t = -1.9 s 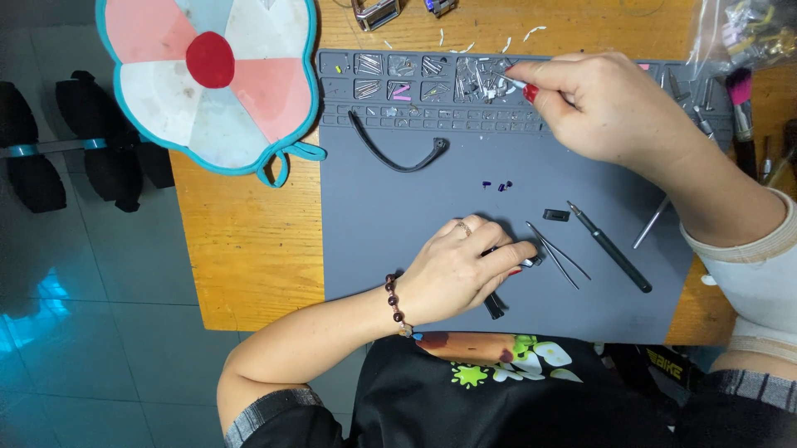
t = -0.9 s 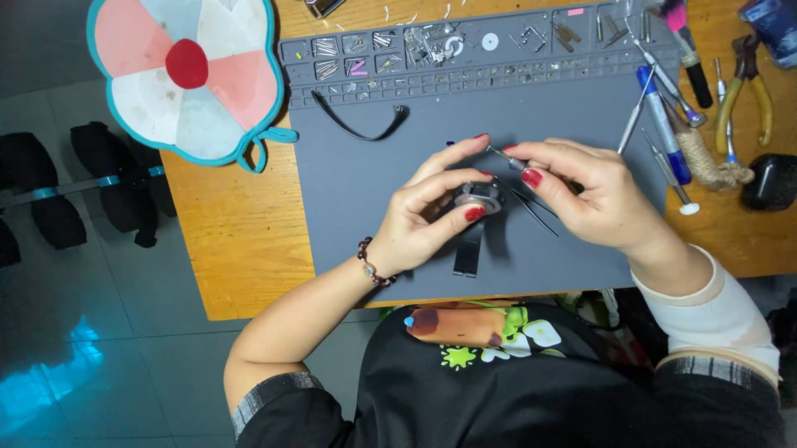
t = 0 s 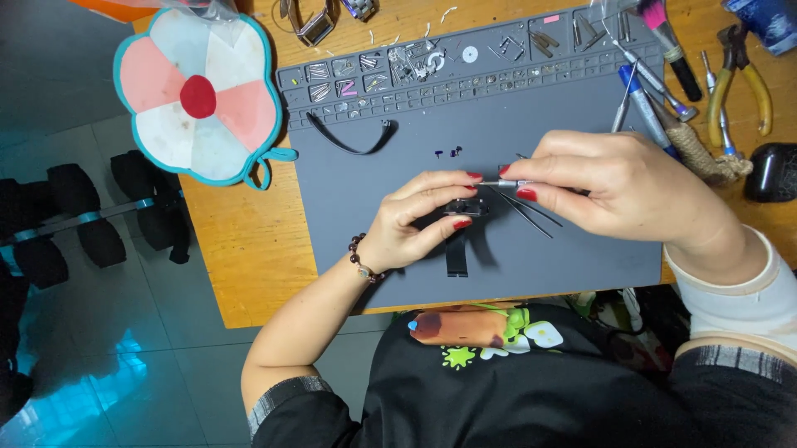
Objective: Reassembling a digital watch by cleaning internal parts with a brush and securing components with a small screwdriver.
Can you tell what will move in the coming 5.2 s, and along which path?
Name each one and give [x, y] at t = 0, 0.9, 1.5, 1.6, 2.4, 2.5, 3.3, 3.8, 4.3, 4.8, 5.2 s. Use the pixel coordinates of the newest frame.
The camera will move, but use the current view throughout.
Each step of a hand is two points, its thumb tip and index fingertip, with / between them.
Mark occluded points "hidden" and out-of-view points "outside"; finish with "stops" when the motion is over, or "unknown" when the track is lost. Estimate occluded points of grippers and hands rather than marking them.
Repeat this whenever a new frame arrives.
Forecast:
black digital watch with half strap: [464, 212] [461, 203] [459, 201] [458, 199] [459, 196] [458, 195] [429, 168] stops
small silver screwdriver with purple cap: [514, 184] [504, 178] [502, 177] [504, 177] [522, 174] [523, 173] [479, 176] [478, 177] [478, 175] [478, 174] [488, 178]
left hand: [464, 218]/[473, 194] [462, 207]/[470, 183] [459, 206]/[470, 183] [461, 205]/[469, 181] [459, 203]/[467, 181] [460, 202]/[466, 179] [432, 177]/[427, 154] stops
right hand: [527, 189]/[504, 174] [524, 178]/[510, 168] [517, 176]/[505, 167] [515, 178]/[504, 167] [529, 171]/[517, 166] [528, 171]/[517, 166] [485, 180]/[475, 166] [483, 178]/[474, 167] [485, 177]/[473, 165] [485, 177]/[473, 165] [490, 182]/[476, 166]

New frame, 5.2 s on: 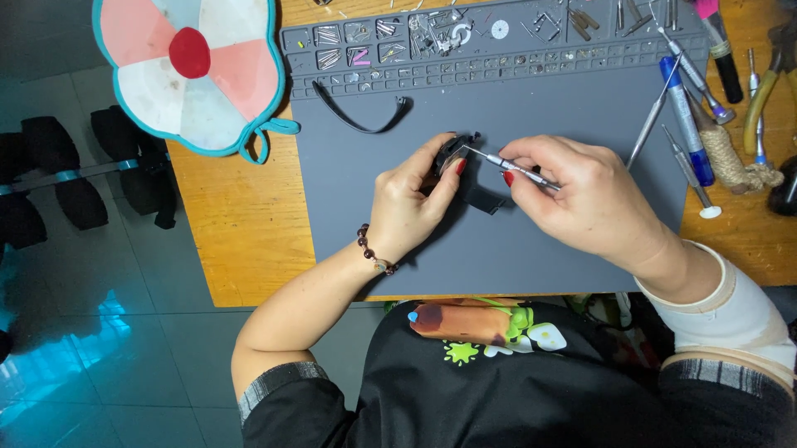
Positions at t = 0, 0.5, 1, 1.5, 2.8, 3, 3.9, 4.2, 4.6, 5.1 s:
small silver screwdriver with purple cap: [518, 171] [518, 169] [502, 160] [519, 166] [521, 162] [510, 155] [569, 22] [585, 20] [578, 29] [587, 31]
right hand: [521, 174]/[507, 155] [519, 163]/[520, 163] [515, 162]/[515, 159] [512, 167]/[518, 161] [512, 159]/[511, 154] [519, 154]/[512, 151] [618, 26]/[611, 52] [624, 20]/[639, 43] [632, 28]/[631, 51] [605, 25]/[632, 28]

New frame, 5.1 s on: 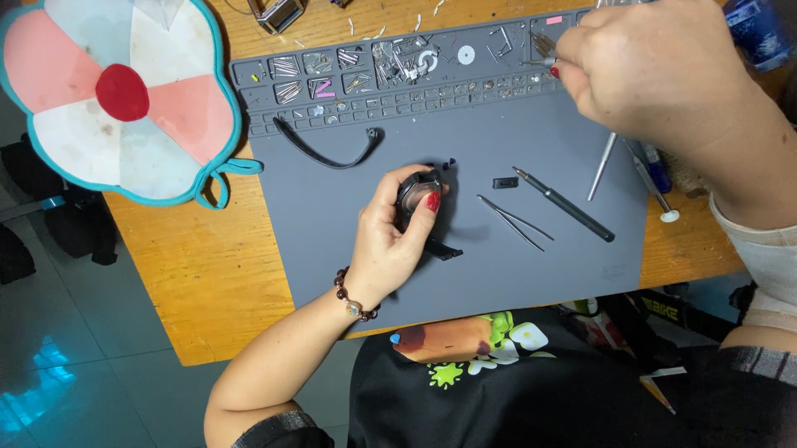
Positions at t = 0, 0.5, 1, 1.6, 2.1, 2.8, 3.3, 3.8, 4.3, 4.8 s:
black digital watch with half strap: [420, 200] [413, 194] [400, 198] [402, 199] [406, 201] [409, 202] [408, 198] [420, 219] [413, 213] [413, 210]
small silver screwdriver with purple cap: [549, 62] [553, 90] [506, 194] [491, 202] [476, 205] [469, 203] [453, 221] [449, 238] [441, 234] [442, 230]
left hand: [432, 200]/[430, 174] [431, 196]/[424, 174] [431, 198]/[421, 176] [435, 199]/[424, 179] [436, 201]/[417, 179] [426, 199]/[420, 175] [398, 187]/[421, 159] [411, 204]/[436, 185] [403, 191]/[427, 170] [404, 190]/[427, 168]
right hand: [566, 57]/[591, 60] [556, 90]/[565, 86] [506, 193]/[499, 186] [497, 200]/[489, 195] [491, 206]/[491, 199] [486, 206]/[481, 197] [471, 225]/[469, 219] [476, 237]/[465, 233] [467, 234]/[459, 233] [468, 231]/[466, 235]

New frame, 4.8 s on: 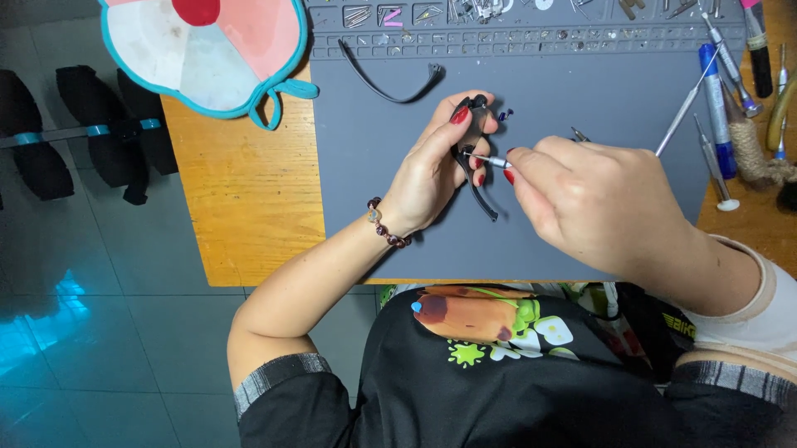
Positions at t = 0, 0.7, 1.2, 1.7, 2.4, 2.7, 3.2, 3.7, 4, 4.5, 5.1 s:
small silver screwdriver with purple cap: [498, 162] [503, 163] [497, 162] [494, 160] [488, 153] [493, 161] [494, 161] [493, 161] [517, 170] [493, 162] [492, 159]
right hand: [526, 164]/[523, 169] [534, 177]/[491, 150] [520, 174]/[482, 147] [521, 171]/[481, 146] [537, 173]/[491, 149] [534, 174]/[488, 148] [531, 173]/[485, 147] [529, 172]/[486, 148] [515, 173]/[514, 152] [531, 175]/[489, 148] [532, 172]/[487, 147]

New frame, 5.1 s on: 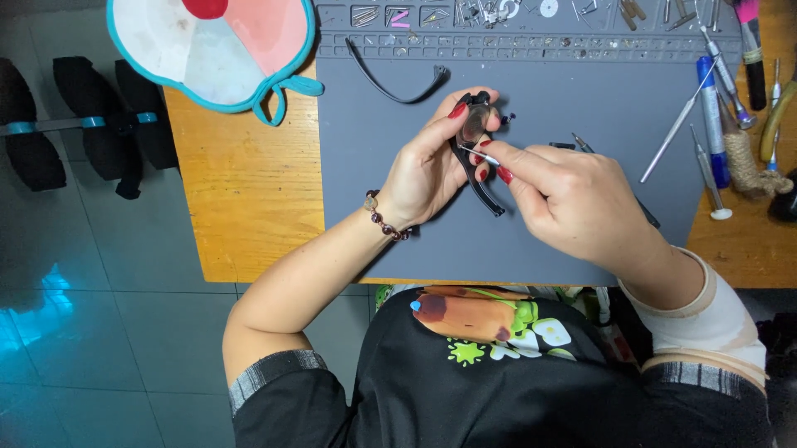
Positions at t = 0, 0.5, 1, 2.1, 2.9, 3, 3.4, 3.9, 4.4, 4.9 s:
black digital watch with half strap: [471, 132] [471, 133] [475, 133] [480, 129] [479, 127] [479, 127] [480, 125] [465, 111] [464, 119] [472, 133]
small silver screwdriver with purple cap: [491, 159] [492, 160] [500, 159] [515, 161] [502, 154] [501, 154] [514, 160] [645, 76] hidden hidden
left hand: [464, 110]/[492, 95] [465, 111]/[495, 95] [467, 115]/[493, 93] [475, 114]/[498, 92] [474, 112]/[497, 93] [473, 112]/[497, 93] [474, 113]/[496, 92] [447, 84]/[490, 75] [464, 98]/[482, 81] [458, 114]/[498, 103]
right hand: [529, 172]/[486, 147] [525, 169]/[486, 147] [516, 163]/[517, 165] [513, 161]/[533, 159] [516, 155]/[537, 178] [516, 159]/[533, 175] [508, 164]/[526, 159] [636, 72]/[649, 76] [528, 114]/[524, 107] [523, 112]/[527, 113]

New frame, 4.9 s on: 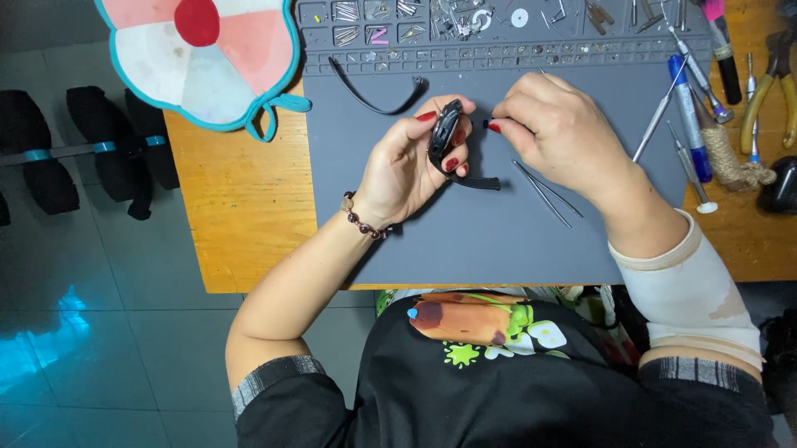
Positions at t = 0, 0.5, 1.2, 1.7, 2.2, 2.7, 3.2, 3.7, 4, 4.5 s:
black digital watch with half strap: [446, 138] [464, 142] [486, 151] [483, 148] [482, 146] [484, 146] [493, 148] [485, 147] [486, 145] [500, 156]
tiny dark watch part: [488, 123] [505, 114] [510, 152] [497, 155] [499, 149] [503, 150] [513, 148] [500, 153] [500, 151] hidden
left hand: [431, 121]/[468, 109] [455, 128]/[473, 115] [486, 170]/[476, 146] [486, 163]/[480, 143] [485, 162]/[481, 139] [479, 159]/[482, 142] [473, 156]/[482, 146] [476, 156]/[483, 142] [475, 153]/[480, 141] [476, 163]/[494, 152]
right hand: [496, 117]/[501, 118] [509, 118]/[507, 112] [521, 159]/[522, 146] [507, 153]/[504, 150] [511, 146]/[508, 143] [512, 146]/[509, 142] [523, 145]/[518, 141] [505, 152]/[504, 146] [505, 148]/[504, 146] [516, 169]/[504, 149]

